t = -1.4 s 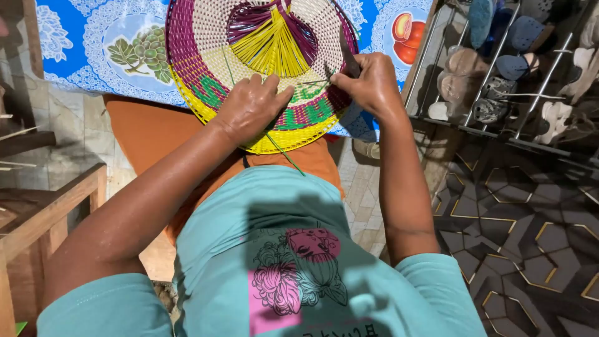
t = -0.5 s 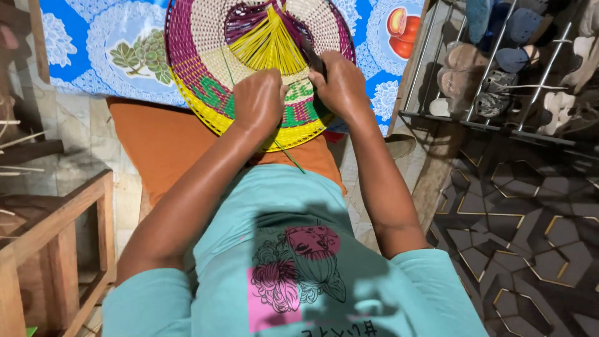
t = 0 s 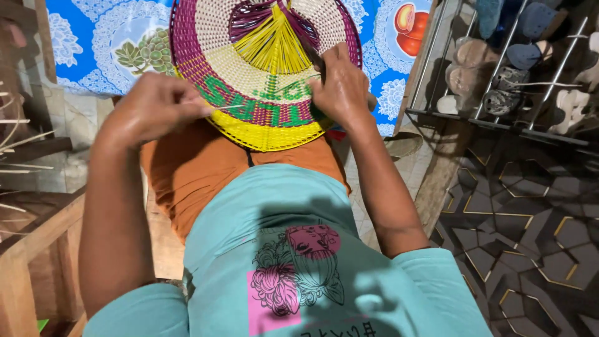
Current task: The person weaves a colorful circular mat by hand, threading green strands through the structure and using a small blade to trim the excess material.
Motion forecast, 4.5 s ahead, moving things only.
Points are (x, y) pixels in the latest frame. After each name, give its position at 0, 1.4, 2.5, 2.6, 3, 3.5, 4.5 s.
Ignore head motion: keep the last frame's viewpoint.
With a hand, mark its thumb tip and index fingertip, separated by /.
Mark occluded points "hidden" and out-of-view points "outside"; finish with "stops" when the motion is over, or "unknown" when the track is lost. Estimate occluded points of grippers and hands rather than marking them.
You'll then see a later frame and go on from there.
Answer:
small dark knife: (317, 64) (336, 68) (313, 68) (313, 66) (313, 63) (321, 62) (327, 63)
thin green strand: (230, 107) (312, 79) (266, 92) (269, 91) (260, 88) (206, 94) (296, 80)
left hand: (212, 109)/(193, 120) (272, 94)/(258, 90) (229, 102)/(232, 107) (255, 109)/(236, 102) (232, 92)/(224, 100) (116, 104)/(111, 113) (282, 88)/(271, 87)
right hand: (309, 80)/(325, 66) (333, 81)/(341, 91) (309, 83)/(316, 70) (302, 86)/(318, 64) (296, 79)/(319, 68) (314, 74)/(327, 72) (316, 72)/(327, 75)

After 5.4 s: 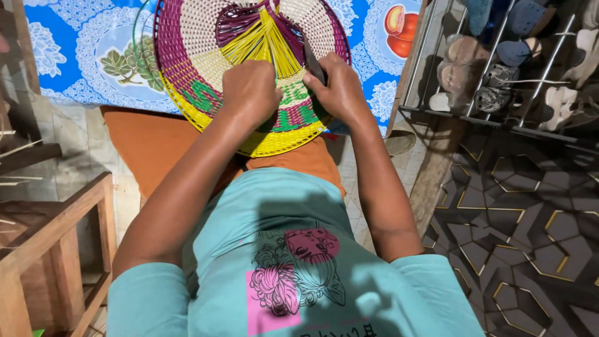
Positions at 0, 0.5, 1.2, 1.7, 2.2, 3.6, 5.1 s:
small dark knife: (314, 66) (314, 67) (328, 62) (338, 74) (301, 106) (318, 98) (329, 56)
thin green strand: (284, 85) (251, 71) (227, 68) (227, 68) (273, 90) (294, 107) (299, 82)
left hand: (278, 89)/(262, 84) (256, 95)/(237, 97) (226, 92)/(223, 97) (219, 93)/(223, 99) (254, 94)/(256, 96) (293, 121)/(286, 137) (254, 93)/(275, 83)
right hand: (305, 75)/(322, 80) (305, 75)/(320, 81) (329, 72)/(318, 75) (342, 87)/(335, 85) (322, 110)/(294, 94) (304, 116)/(312, 114) (319, 73)/(343, 79)

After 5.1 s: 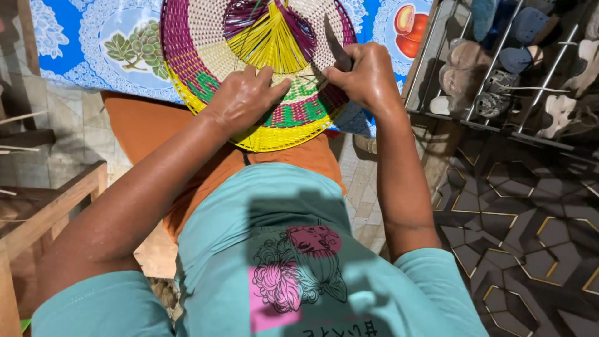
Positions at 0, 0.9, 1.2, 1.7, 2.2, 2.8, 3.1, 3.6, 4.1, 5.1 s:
small dark knife: (339, 53) (344, 51) (341, 51) (343, 49) (317, 55) (313, 60) (339, 72) (325, 65) (319, 66) (306, 68)
thin green strand: (307, 78) (307, 76) (303, 75) (308, 74) (291, 78) (269, 102) (298, 79) (302, 81) (299, 82) (287, 81)
left hand: (261, 87)/(283, 78) (264, 90)/(282, 80) (264, 90)/(283, 79) (263, 87)/(282, 81) (284, 83)/(271, 83) (255, 103)/(237, 108) (285, 83)/(276, 86) (264, 81)/(264, 80) (262, 87)/(280, 82) (277, 86)/(259, 83)
right hand: (327, 70)/(351, 77) (329, 67)/(339, 70) (322, 67)/(340, 74) (327, 66)/(345, 69) (306, 70)/(322, 69) (283, 77)/(318, 60) (314, 76)/(327, 89) (325, 79)/(339, 89) (325, 81)/(335, 88) (308, 81)/(308, 65)

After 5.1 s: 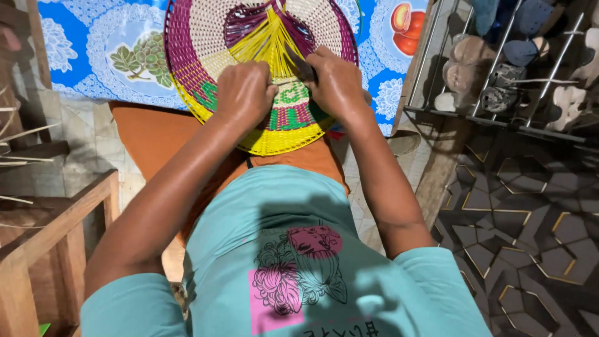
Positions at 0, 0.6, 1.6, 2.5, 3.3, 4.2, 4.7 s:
colorful round woven mat: (262, 58) (262, 59) (259, 59) (258, 60) (258, 71) (254, 69) (251, 69)
small dark knife: (304, 68) (307, 62) (310, 59) (319, 61) (317, 69) (313, 71) (350, 68)
thin green strand: (285, 82) (278, 84) (237, 93) (256, 93) (280, 95) (228, 80) (228, 80)
left hand: (276, 87)/(259, 85) (262, 83)/(256, 94) (8, 66)/(6, 34) (225, 104)/(212, 113) (272, 103)/(258, 108) (233, 102)/(215, 107) (230, 102)/(225, 108)
right hand: (306, 82)/(306, 66) (295, 78)/(316, 66) (286, 79)/(314, 71) (309, 71)/(323, 74) (310, 80)/(323, 81) (306, 81)/(312, 81) (347, 76)/(343, 90)

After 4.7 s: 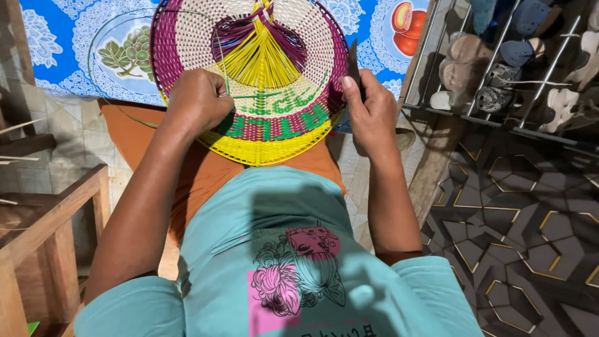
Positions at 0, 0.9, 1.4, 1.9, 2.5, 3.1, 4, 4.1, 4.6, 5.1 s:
small dark knife: (354, 69) (298, 108) (294, 107) (297, 106) (321, 107) (336, 61) (321, 67) (318, 71) (316, 73) (346, 51)
thin green strand: (226, 78) (276, 72) (275, 70) (265, 72) (287, 115) (300, 79) (299, 81) (298, 82) (298, 85) (306, 77)
left hand: (227, 100)/(222, 106) (265, 97)/(261, 96) (264, 95)/(260, 93) (255, 78)/(244, 76) (272, 124)/(269, 128) (258, 92)/(280, 82) (260, 93)/(273, 88) stops
right hand: (350, 78)/(345, 91) (312, 112)/(293, 100) (311, 115)/(293, 102) (314, 108)/(293, 100) (298, 122)/(315, 118) (321, 71)/(348, 86) (318, 74)/(333, 86) (319, 78)/(330, 88) (324, 80)/(327, 89) (329, 65)/(353, 73)

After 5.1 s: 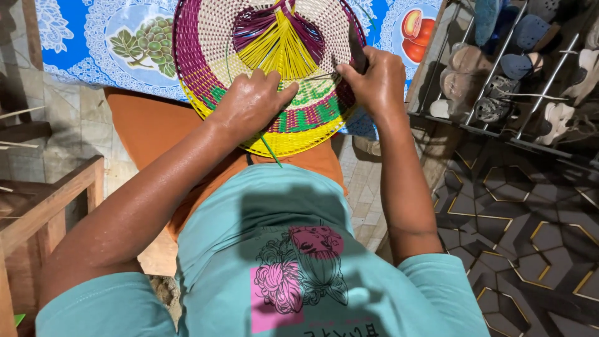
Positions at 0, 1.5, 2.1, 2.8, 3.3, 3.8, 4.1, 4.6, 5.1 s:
small dark knife: (358, 54) (323, 64) (321, 60) (324, 67) (326, 65) (325, 67) (318, 64) (323, 65) (332, 62)
thin green strand: (316, 78) (294, 82) (273, 93) (172, 104) (291, 83) (246, 97) (280, 91) (250, 73) (243, 67)
left hand: (272, 94)/(286, 87) (280, 99)/(270, 82) (249, 108)/(245, 104) outside (278, 85)/(249, 97) (182, 107)/(179, 118) (272, 93)/(244, 104) (261, 91)/(239, 95) (245, 90)/(229, 94)
right hand: (339, 67)/(363, 76) (306, 79)/(331, 85) (302, 80)/(327, 79) (320, 74)/(329, 78) (317, 75)/(329, 82) (316, 76)/(332, 83) (300, 80)/(325, 82) (315, 76)/(329, 81) (333, 71)/(344, 88)

